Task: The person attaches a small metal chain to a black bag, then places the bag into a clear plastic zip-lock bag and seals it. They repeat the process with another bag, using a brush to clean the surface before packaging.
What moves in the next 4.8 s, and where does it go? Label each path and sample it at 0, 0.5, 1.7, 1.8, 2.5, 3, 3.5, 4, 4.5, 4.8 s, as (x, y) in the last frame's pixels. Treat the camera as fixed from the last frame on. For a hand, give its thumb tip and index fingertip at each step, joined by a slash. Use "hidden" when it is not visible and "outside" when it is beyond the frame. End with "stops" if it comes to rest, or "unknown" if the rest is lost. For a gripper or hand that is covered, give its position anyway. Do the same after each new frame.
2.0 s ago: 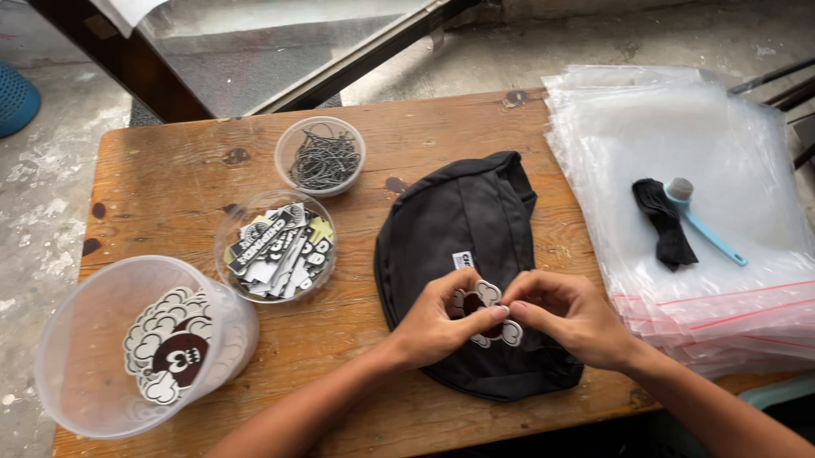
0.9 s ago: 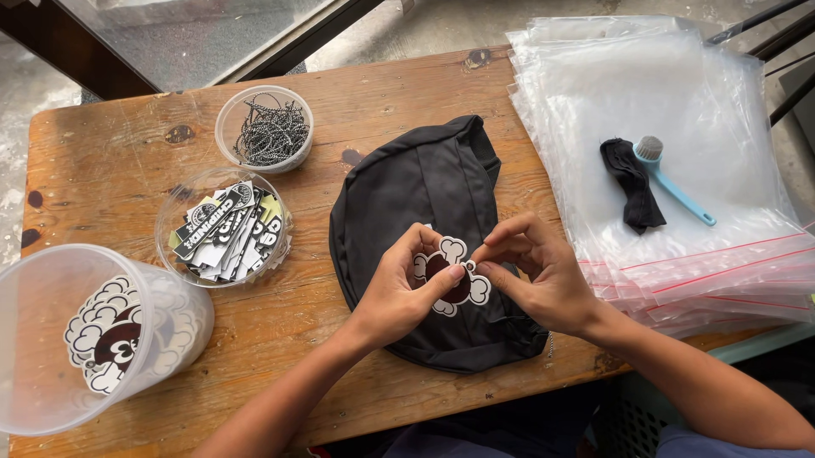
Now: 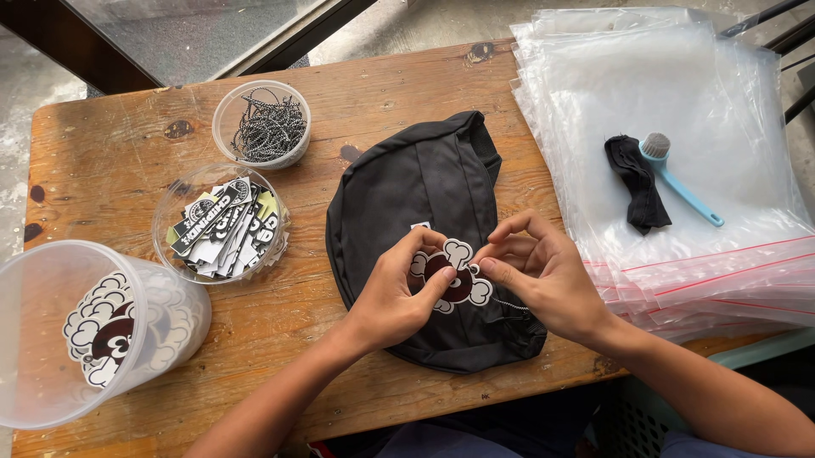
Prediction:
skull-and-crossbones hang tag: (451, 276) (450, 276) (442, 292) (449, 297) (473, 296) (465, 296) (483, 304) (481, 290) (484, 292) (478, 299)
small metal chain: (497, 295) (472, 263) (489, 293) (485, 306) (503, 300) (511, 293) (517, 289) (532, 283) stops
left hand: (452, 269)/(454, 249) (452, 273)/(454, 256) (440, 286)/(454, 264) (444, 294)/(461, 268) (490, 288)/(499, 251) (489, 299)/(509, 264) (516, 307)/(526, 265) (531, 282)/(531, 280) (532, 282)/(536, 278) (520, 276)/(521, 285)
right hand: (485, 263)/(494, 242) (469, 274)/(472, 253) (507, 267)/(495, 259) (497, 289)/(491, 283) (524, 278)/(509, 278) (536, 285)/(523, 276) (550, 272)/(531, 268) (550, 277)/(541, 262) (541, 285)/(538, 287) (527, 303)/(530, 283)

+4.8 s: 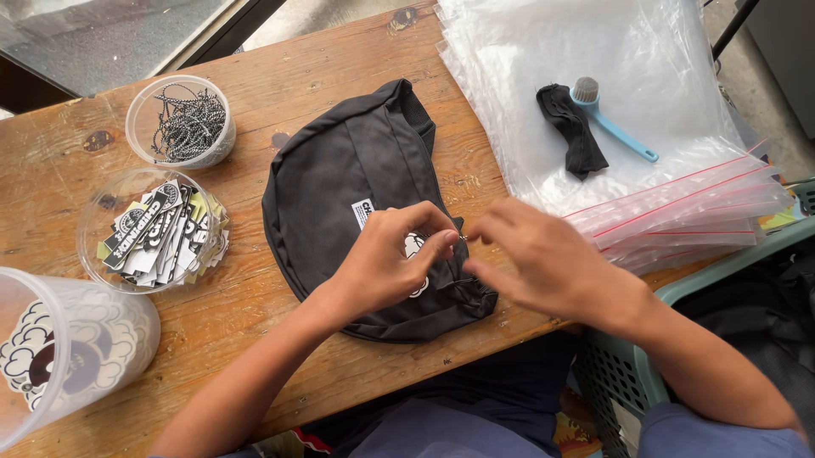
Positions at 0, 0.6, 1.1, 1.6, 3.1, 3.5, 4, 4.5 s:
skull-and-crossbones hang tag: (410, 261) (381, 254) (381, 254) (381, 254) (381, 254) (381, 254) (417, 264) (410, 268)
small metal chain: (461, 238) (464, 241) (472, 248) (476, 254) (471, 256) (468, 258) (457, 262) (451, 264)
left hand: (454, 234)/(456, 242) (458, 236)/(461, 235) (463, 240)/(469, 245) (472, 250)/(471, 253) (477, 257)/(478, 258) (474, 258)/(479, 256) (436, 238)/(459, 228) (417, 290)/(416, 265)
right hand: (468, 259)/(469, 239) (484, 245)/(484, 243) (495, 238)/(492, 241) (492, 239)/(488, 239) (482, 276)/(494, 278) (482, 273)/(497, 279) (485, 255)/(493, 265) (487, 247)/(491, 258)

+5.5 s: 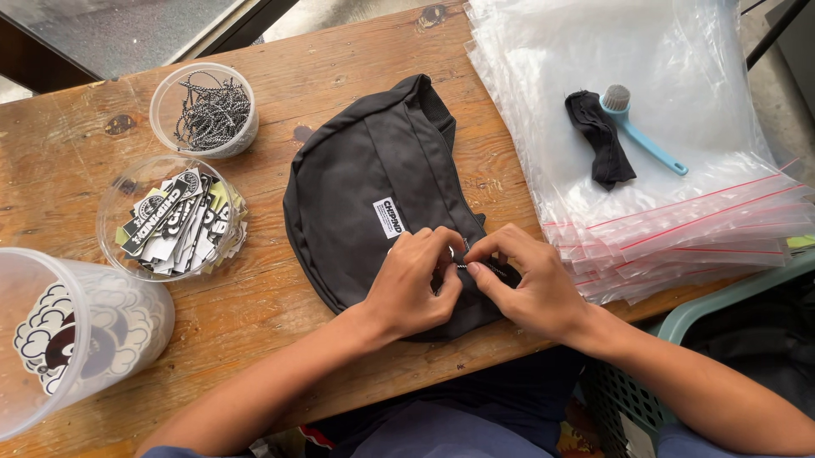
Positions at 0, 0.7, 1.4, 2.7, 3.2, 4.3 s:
skull-and-crossbones hang tag: (439, 265) (416, 262) (424, 265) (418, 259) (416, 260) (423, 265)
left hand: (451, 268)/(465, 251) (446, 280)/(460, 232) (466, 261)/(466, 250) (463, 253)/(465, 255) (464, 253)/(466, 257) (462, 261)/(462, 261)
right hand: (475, 265)/(469, 262) (471, 256)/(465, 255) (472, 252)/(467, 249) (473, 245)/(470, 240) (472, 251)/(465, 250) (470, 253)/(469, 257)

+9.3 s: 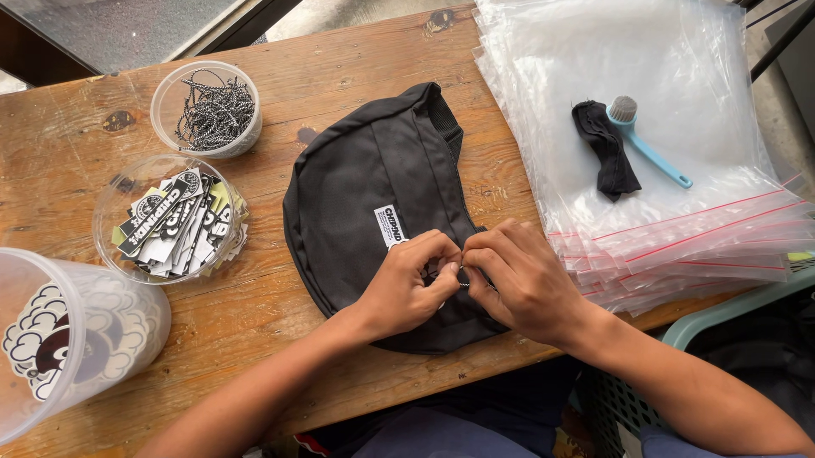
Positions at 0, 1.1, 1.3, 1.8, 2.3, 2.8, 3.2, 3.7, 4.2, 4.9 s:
black fabric waist bag: (381, 214) (381, 214) (381, 214) (381, 214) (381, 214) (381, 214) (389, 232) (601, 249) outside (752, 443)
skull-and-crossbones hang tag: (428, 275) (428, 279) (429, 279) (424, 274) (423, 275) (404, 280) (390, 272) (498, 251) outside (745, 391)
small metal chain: (462, 280) (462, 280) (464, 277) (465, 277) (463, 277) (463, 288) (446, 300) (482, 320) (797, 427) (699, 394)
left hand: (458, 263)/(455, 273) (459, 258)/(459, 270) (460, 258)/(458, 268) (454, 258)/(460, 262) (452, 258)/(460, 256) (461, 388)/(467, 376) (418, 395)/(428, 346) (410, 318)/(403, 297) (810, 380)/(813, 386) (717, 314)/(740, 304)
right hand: (469, 262)/(464, 264) (474, 259)/(475, 267) (481, 264)/(479, 266) (478, 264)/(477, 266) (475, 270)/(477, 268) (418, 169)/(414, 128) (419, 119)/(429, 99) (777, 203)/(779, 181) outside outside

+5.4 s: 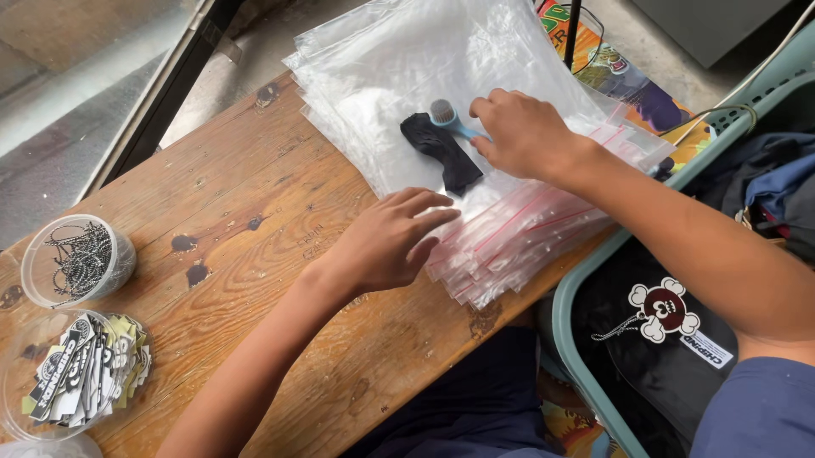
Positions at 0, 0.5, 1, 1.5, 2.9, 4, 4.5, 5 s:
small blue brush: (463, 130) (507, 104) (506, 129) stops
small black cloth: (442, 153) (396, 171) (274, 276) (270, 329) (248, 313) (293, 195) (300, 323) (330, 322)
clear zip-lock bag: (458, 127) (429, 138) (307, 241) (307, 234) (299, 256) (295, 258) (290, 256) (286, 258)
left hand: (434, 240)/(455, 221) (378, 244)/(390, 242) (225, 405)/(249, 376) (213, 351)/(204, 308) (268, 398)/(202, 343) (275, 405)/(225, 342) stops
right hand: (480, 139)/(478, 117) (519, 120)/(529, 111) (353, 229)/(347, 196) (259, 369)/(239, 367) (244, 339)/(214, 337) (273, 212)/(277, 206) (291, 357)/(289, 345) (328, 349)/(321, 338)

